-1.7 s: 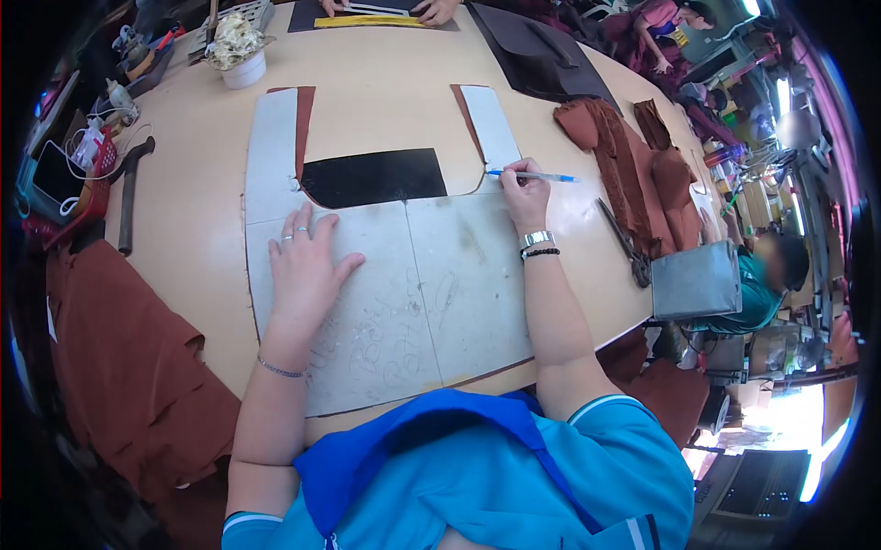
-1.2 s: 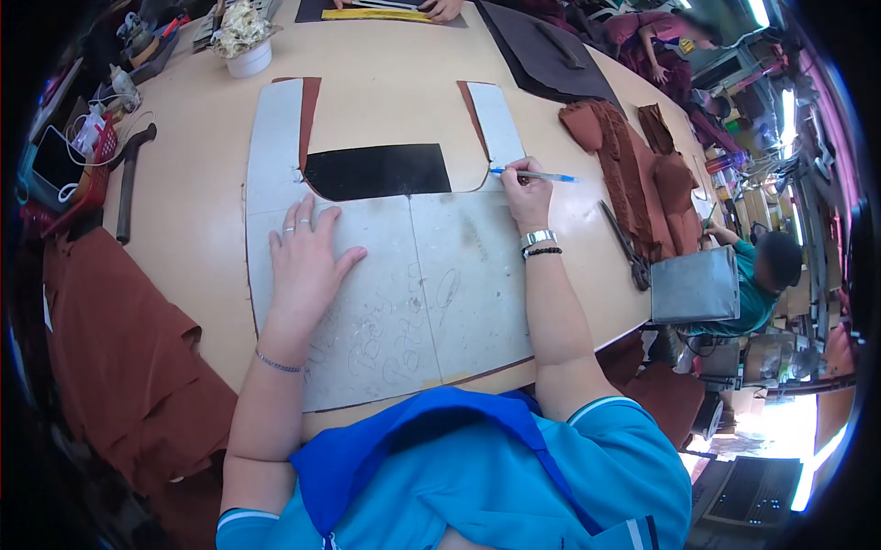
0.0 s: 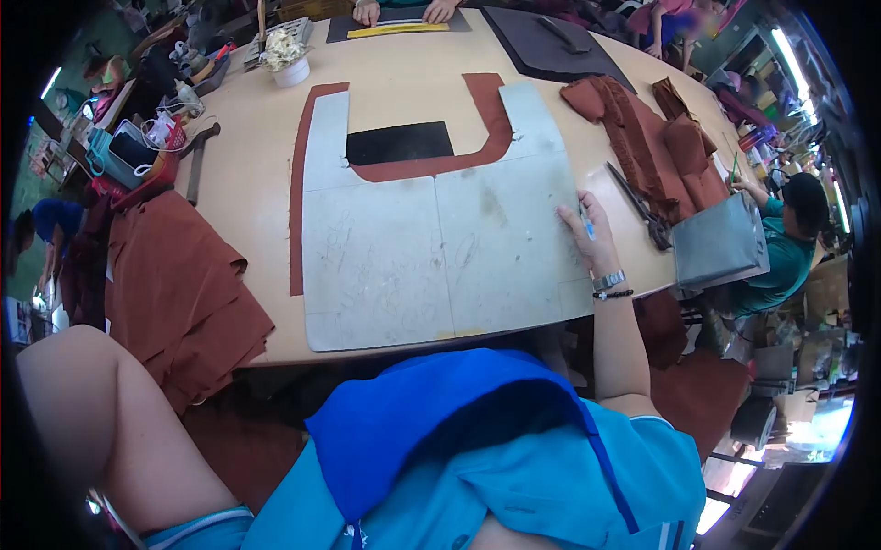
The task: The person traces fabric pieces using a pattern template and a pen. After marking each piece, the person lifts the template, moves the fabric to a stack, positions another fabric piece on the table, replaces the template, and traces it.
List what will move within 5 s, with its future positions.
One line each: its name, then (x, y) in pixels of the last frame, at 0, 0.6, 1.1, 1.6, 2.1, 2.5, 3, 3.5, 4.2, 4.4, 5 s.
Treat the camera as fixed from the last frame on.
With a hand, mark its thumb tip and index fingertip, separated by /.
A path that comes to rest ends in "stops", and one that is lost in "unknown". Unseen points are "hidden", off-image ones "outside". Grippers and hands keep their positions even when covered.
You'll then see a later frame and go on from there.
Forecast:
pale gray U-shaped pattern template: (442, 250) (501, 104) (599, 149) (591, 134) stops
blue ballpoint pen: (586, 221) (640, 206) (636, 213) (563, 212) (564, 210) (564, 209) (563, 212) (515, 207) (645, 200) (704, 143) (633, 13)
rust-brown fabric panel: (434, 168) (434, 168) (434, 168) (411, 221) (153, 414) (200, 492) stops
rust-brown fabric panel: (179, 289) (179, 289) (179, 289) (179, 289) (179, 289) (179, 289) (180, 289) (174, 238) (453, 201) (412, 204) outside
right hand: (558, 205)/(563, 194) (630, 161)/(642, 151) (623, 191)/(652, 185) (548, 201)/(558, 182) (548, 201)/(556, 182) (548, 202)/(554, 183) (550, 204)/(556, 184) (483, 203)/(490, 170) (604, 187)/(603, 170) (649, 107)/(651, 93) outside

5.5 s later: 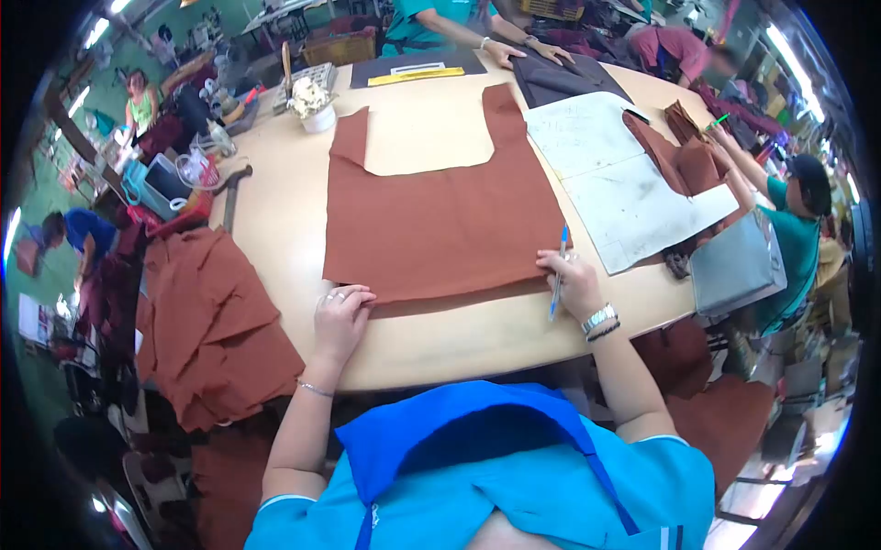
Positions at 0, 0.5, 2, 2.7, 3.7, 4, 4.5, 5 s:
pale gray U-shaped pattern template: (613, 172) (613, 172) (445, 212) (453, 262) stops
blue ballpoint pen: (559, 272) (618, 279) (646, 184) (584, 245) (589, 243) (592, 240) (594, 242) (535, 212)
rust-brown fabric panel: (440, 231) (370, 149) stops
left hand: (370, 303)/(369, 299) (381, 329)/(365, 301) (343, 247)/(341, 232) (343, 279)/(323, 258) (341, 277)/(327, 258) (341, 280)/(325, 262) (341, 282)/(326, 265) (428, 223)/(422, 192)
right hand: (552, 274)/(545, 264) (592, 269)/(612, 250) (598, 159)/(586, 145) (557, 243)/(569, 228) (569, 243)/(575, 231) (566, 242)/(571, 227) (569, 243)/(574, 228) (520, 196)/(510, 198)

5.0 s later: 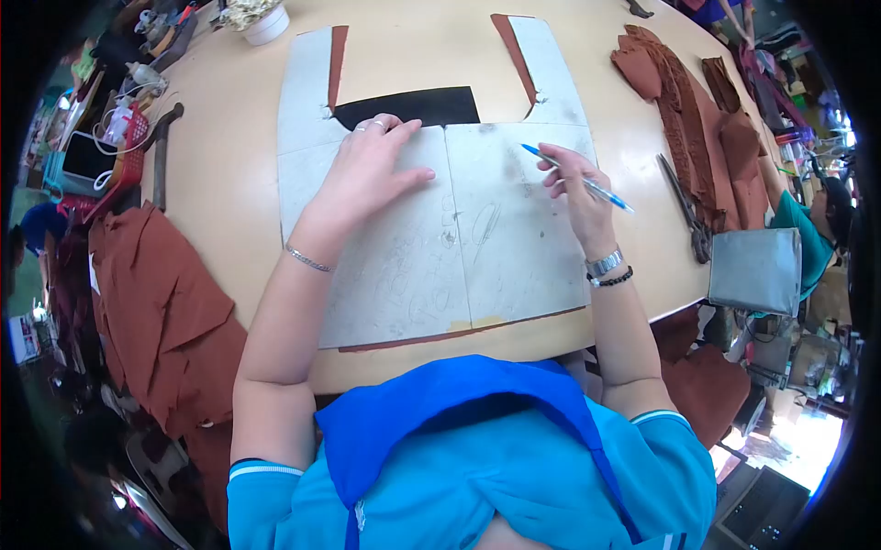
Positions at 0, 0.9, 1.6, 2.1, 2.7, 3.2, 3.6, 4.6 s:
blue ballpoint pen: (578, 177) (497, 129) (495, 133) (447, 103) (373, 99) (475, 78) (585, 110) (617, 245)
left hand: (421, 173)/(412, 125) (423, 181)/(413, 129) (411, 188)/(386, 140) (396, 196)/(357, 154) (397, 198)/(352, 144) (398, 196)/(358, 145) (397, 198)/(358, 146) (369, 296)/(310, 245)
right hand: (563, 154)/(542, 147) (462, 127)/(464, 128) (459, 132)/(463, 133) (406, 109)/(404, 106) (343, 116)/(348, 114) (432, 81)/(433, 78) (555, 106)/(557, 108) (600, 241)/(609, 224)

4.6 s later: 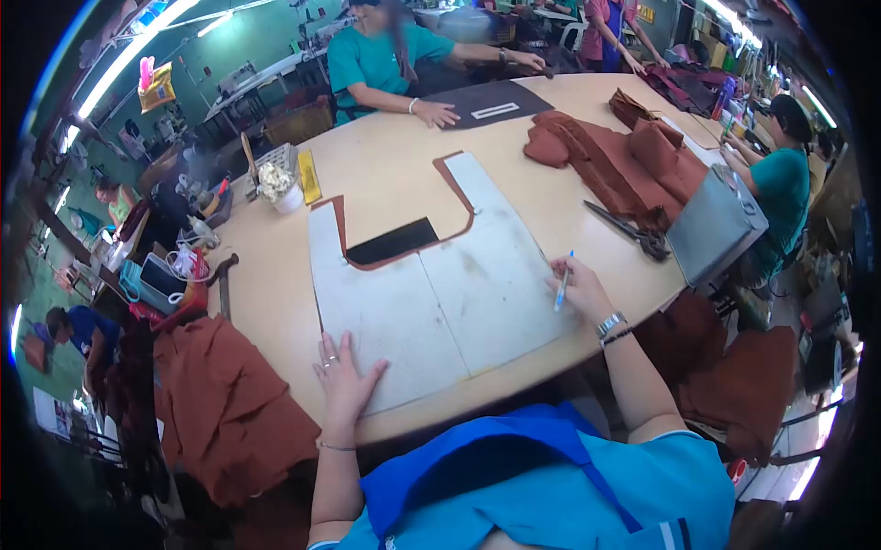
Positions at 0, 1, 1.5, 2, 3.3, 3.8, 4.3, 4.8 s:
pale gray U-shaped pattern template: (440, 309) (444, 293) (571, 179) (569, 193) stops
blue ballpoint pen: (564, 280) (593, 275) (649, 247) (541, 287) (549, 276) (549, 279) (547, 281) (481, 340)
rust-brown fabric panel: (413, 253) (413, 253) (413, 253) (413, 253) (213, 514) (288, 541) stops
rust-brown fabric panel: (231, 406) (231, 406) (231, 406) (231, 406) (231, 406) (231, 406) (223, 408) (366, 350)
left hand: (386, 365)/(341, 336) (369, 357)/(328, 336) (377, 364)/(340, 340) (363, 361)/(323, 344) outside outside (232, 386)/(228, 377) (455, 336)/(452, 330)
right hand: (548, 283)/(552, 269) (554, 262)/(552, 249) (632, 230)/(663, 226) (521, 294)/(532, 264) (529, 279)/(533, 256) (530, 279)/(533, 258) (530, 283)/(532, 260) (462, 357)/(454, 308)

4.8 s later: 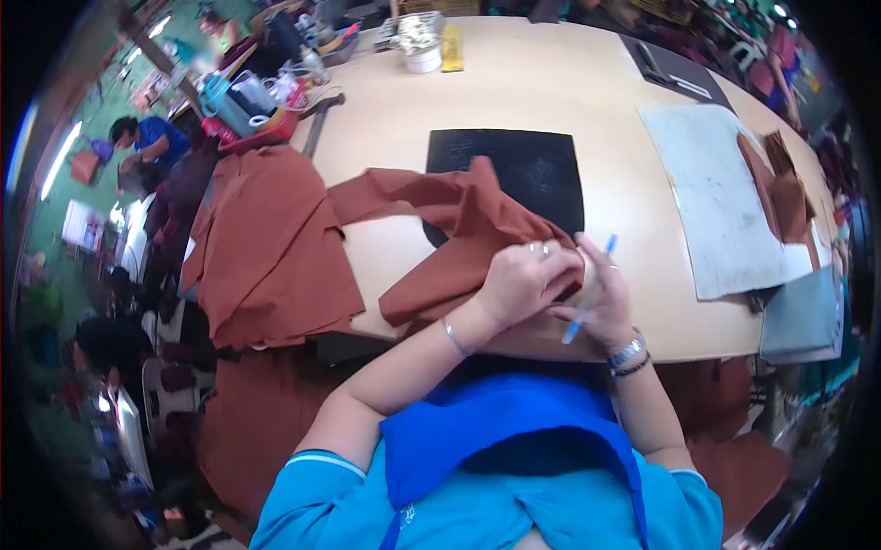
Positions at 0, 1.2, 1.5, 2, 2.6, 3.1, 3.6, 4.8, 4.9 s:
pale gray U-shaped pattern template: (716, 199) (716, 199) (716, 199) (716, 199) (716, 199) (716, 199) (716, 199) (566, 176) (553, 211)
blue ballpoint pen: (591, 289) (629, 305) (760, 284) outside (667, 172) (648, 319) (750, 312) (796, 165) (754, 212)
rust-brown fabric panel: (461, 241) (534, 246) (592, 261) (529, 36) (537, 102) (541, 235) (542, 252) (493, 334) (493, 334)
left hand: (570, 271)/(573, 263) (503, 275)/(521, 259) (420, 238)/(435, 225) outside (443, 159)/(443, 153) (434, 295)/(443, 285) (445, 325)/(443, 312) (449, 173)/(451, 166) (430, 196)/(417, 179)
right hand: (560, 296)/(582, 241) (608, 297)/(603, 280) (732, 258)/(736, 235) outside (658, 162)/(654, 149) (643, 311)/(638, 301) (743, 287)/(754, 291) (745, 127)/(726, 112) (718, 181)/(715, 164)

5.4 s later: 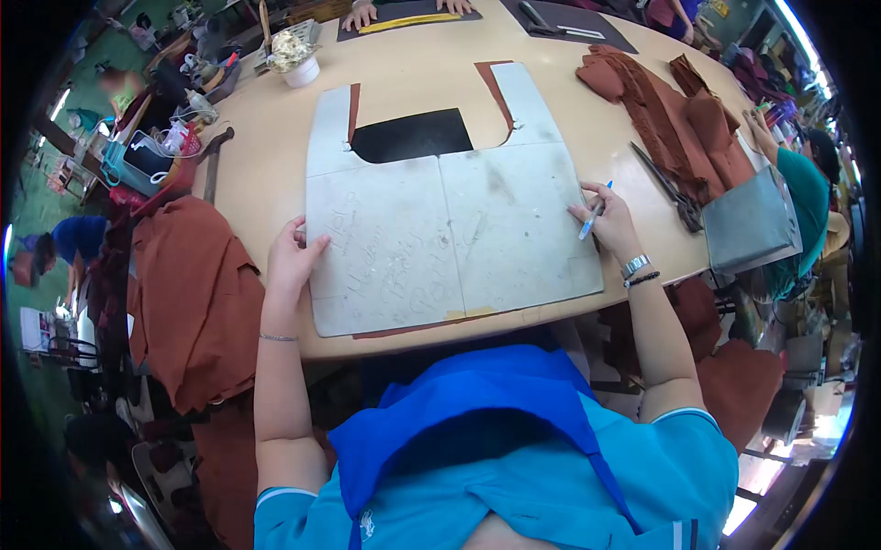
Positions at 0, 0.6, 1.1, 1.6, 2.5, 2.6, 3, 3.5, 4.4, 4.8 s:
blue ballpoint pen: (595, 212) (590, 199) (600, 208) (601, 206) (599, 212) (600, 210) (573, 170) (484, 142) (469, 132) (384, 125)
left hand: (325, 237)/(307, 218) (328, 240)/(306, 220) (325, 242)/(306, 225) (328, 243)/(307, 224) (322, 240)/(307, 222) (321, 240)/(307, 221) (419, 187)/(411, 156) (425, 189)/(420, 160) (398, 202)/(370, 171) (400, 205)/(367, 168)
right hand: (569, 209)/(578, 191) (567, 209)/(579, 191) (577, 207)/(580, 185) (578, 204)/(582, 185) (578, 207)/(582, 192) (579, 206)/(585, 191) (561, 147)/(536, 151) (454, 147)/(454, 145) (442, 134)/(442, 131) (361, 140)/(365, 141)

